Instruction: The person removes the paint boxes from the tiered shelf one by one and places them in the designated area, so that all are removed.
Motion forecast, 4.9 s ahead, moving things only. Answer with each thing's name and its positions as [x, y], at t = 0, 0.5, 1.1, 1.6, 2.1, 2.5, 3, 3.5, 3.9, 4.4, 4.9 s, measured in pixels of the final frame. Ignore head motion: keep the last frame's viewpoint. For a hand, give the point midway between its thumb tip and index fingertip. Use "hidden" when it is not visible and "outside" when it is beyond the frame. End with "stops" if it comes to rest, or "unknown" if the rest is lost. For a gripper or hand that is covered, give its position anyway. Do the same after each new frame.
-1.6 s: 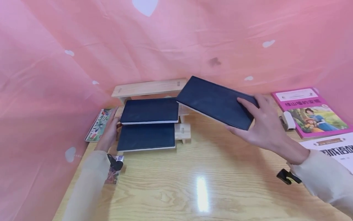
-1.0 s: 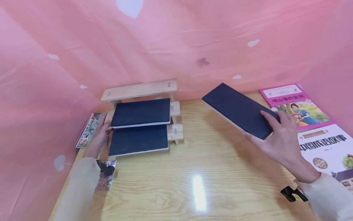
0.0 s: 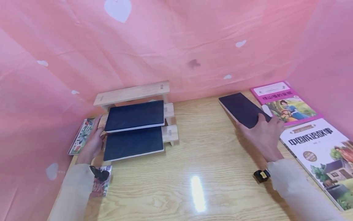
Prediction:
right hand: [255, 120] [254, 122] [251, 124] [252, 125] [250, 124] [219, 120] [176, 119] [154, 116] [150, 117] [147, 117] [147, 119]

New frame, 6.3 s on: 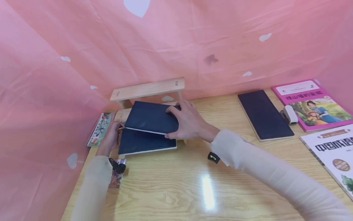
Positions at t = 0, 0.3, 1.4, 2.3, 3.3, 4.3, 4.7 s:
flat dark navy notebook-like box: [154, 118] [162, 119] [214, 116] [227, 109] [230, 116] stops
right hand: [171, 124] [179, 125] [232, 126] [238, 118] [233, 117] [232, 122] [217, 121]

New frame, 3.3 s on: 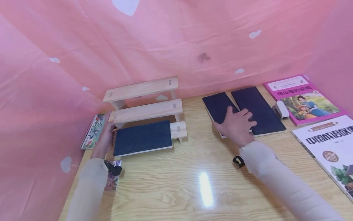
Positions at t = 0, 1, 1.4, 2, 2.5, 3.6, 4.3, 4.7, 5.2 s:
flat dark navy notebook-like box: [143, 138] [143, 138] [143, 138] [143, 138] [143, 138] [142, 138] [142, 138] [142, 140] [152, 145]
right hand: [227, 115] [227, 119] [211, 119] [169, 147] [161, 144] [156, 140] [156, 141] [158, 144] [170, 149]

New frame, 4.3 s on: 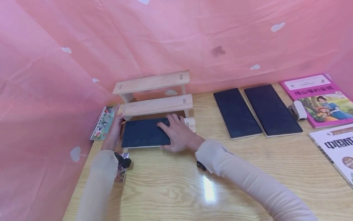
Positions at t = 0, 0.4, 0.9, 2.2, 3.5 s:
flat dark navy notebook-like box: [151, 133] [151, 135] [161, 140] [198, 152] [220, 157]
right hand: [164, 136] [166, 139] [179, 145] [216, 159] [238, 166]

